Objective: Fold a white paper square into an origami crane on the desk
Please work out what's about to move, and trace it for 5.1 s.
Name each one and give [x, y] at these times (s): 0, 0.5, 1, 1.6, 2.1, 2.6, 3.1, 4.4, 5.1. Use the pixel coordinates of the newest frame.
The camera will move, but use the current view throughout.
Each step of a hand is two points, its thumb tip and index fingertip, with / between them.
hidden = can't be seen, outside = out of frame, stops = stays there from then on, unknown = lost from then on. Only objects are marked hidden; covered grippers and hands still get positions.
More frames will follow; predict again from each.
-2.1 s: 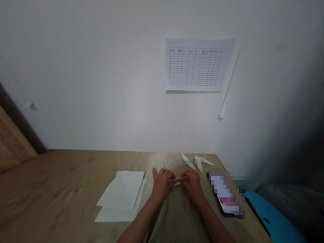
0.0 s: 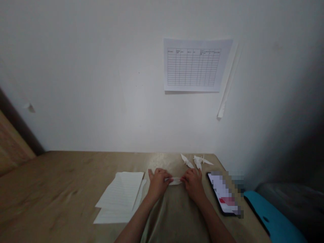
partly folded white origami paper: [175, 181] [175, 180] [175, 170] [180, 172] [177, 177] [177, 179] [176, 183] stops
left hand: [172, 179]/[173, 179] [168, 178]/[169, 179] [168, 174]/[169, 173] [175, 178]/[176, 180] [172, 176]/[173, 177] [172, 177]/[172, 178] [172, 179]/[172, 179] [175, 188]/[174, 181] [175, 188]/[177, 178]
right hand: [183, 179]/[181, 181] [185, 176]/[185, 180] [184, 174]/[185, 173] [181, 174]/[182, 175] [179, 176]/[179, 177] [179, 177]/[179, 179] [179, 181]/[178, 178] [178, 187]/[176, 180] [179, 193]/[177, 181]

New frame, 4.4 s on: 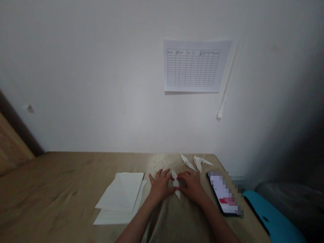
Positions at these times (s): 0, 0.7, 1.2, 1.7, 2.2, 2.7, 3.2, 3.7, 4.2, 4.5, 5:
left hand: [175, 189]/[174, 181] [175, 189]/[177, 178] [175, 181]/[175, 171] [175, 180]/[174, 170] [174, 185]/[174, 176] [171, 185]/[173, 182] [173, 185]/[173, 185] [173, 184]/[173, 184] [173, 183]/[173, 183] [172, 183]/[172, 178] [171, 181]/[172, 180]

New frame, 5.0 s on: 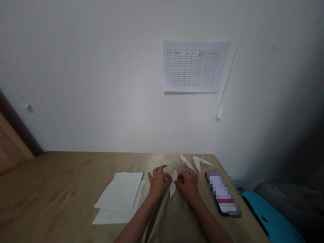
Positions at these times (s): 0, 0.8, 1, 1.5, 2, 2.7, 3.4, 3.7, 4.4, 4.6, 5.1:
partly folded white origami paper: [173, 184] [174, 183] [173, 183] [174, 184] [173, 184] [175, 185] [176, 185] [175, 186] [179, 174] [181, 174] [176, 181]
left hand: [170, 180]/[171, 180] [172, 181]/[173, 176] [171, 182]/[174, 175] [172, 181]/[173, 172] [172, 181]/[171, 171] [172, 181]/[172, 176] [173, 186]/[171, 171] [172, 186]/[170, 173] [171, 177]/[170, 168] [170, 177]/[170, 170] [172, 181]/[173, 179]
right hand: [177, 181]/[178, 179] [176, 180]/[177, 179] [177, 181]/[177, 178] [176, 181]/[177, 174] [176, 182]/[176, 173] [179, 182]/[177, 175] [178, 182]/[175, 176] [177, 183]/[175, 176] [183, 176]/[180, 171] [185, 175]/[182, 172] [176, 183]/[177, 184]

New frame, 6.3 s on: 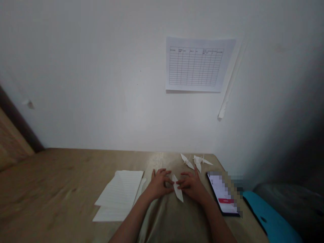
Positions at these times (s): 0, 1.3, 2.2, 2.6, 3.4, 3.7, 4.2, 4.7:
partly folded white origami paper: [177, 188] [175, 178] stops
left hand: [172, 192]/[174, 186] [173, 184]/[173, 184] [172, 181]/[172, 181] [172, 182]/[172, 181] [173, 182]/[174, 178] [172, 184]/[174, 175] [173, 183]/[173, 171] [172, 183]/[173, 173]
right hand: [181, 189]/[177, 190] [179, 181]/[178, 182] [178, 180]/[178, 181] [178, 180]/[176, 180] [177, 181]/[175, 179] [178, 182]/[175, 176] [178, 181]/[175, 171] [178, 182]/[176, 174]

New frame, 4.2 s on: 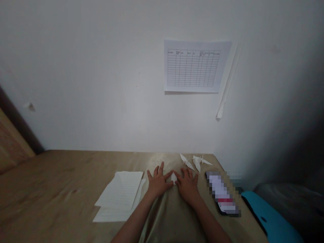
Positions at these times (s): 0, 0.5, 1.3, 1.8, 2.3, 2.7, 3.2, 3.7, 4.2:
left hand: [173, 184]/[173, 171] [172, 183]/[172, 174] [171, 184]/[173, 175] [172, 177]/[173, 173] [175, 181]/[177, 178] [175, 182]/[175, 177] [174, 181]/[175, 178] [173, 181]/[175, 177] [170, 180]/[173, 175]
right hand: [178, 182]/[174, 172] [178, 183]/[175, 175] [178, 182]/[176, 176] [179, 177]/[178, 175] [178, 178]/[178, 177] stops

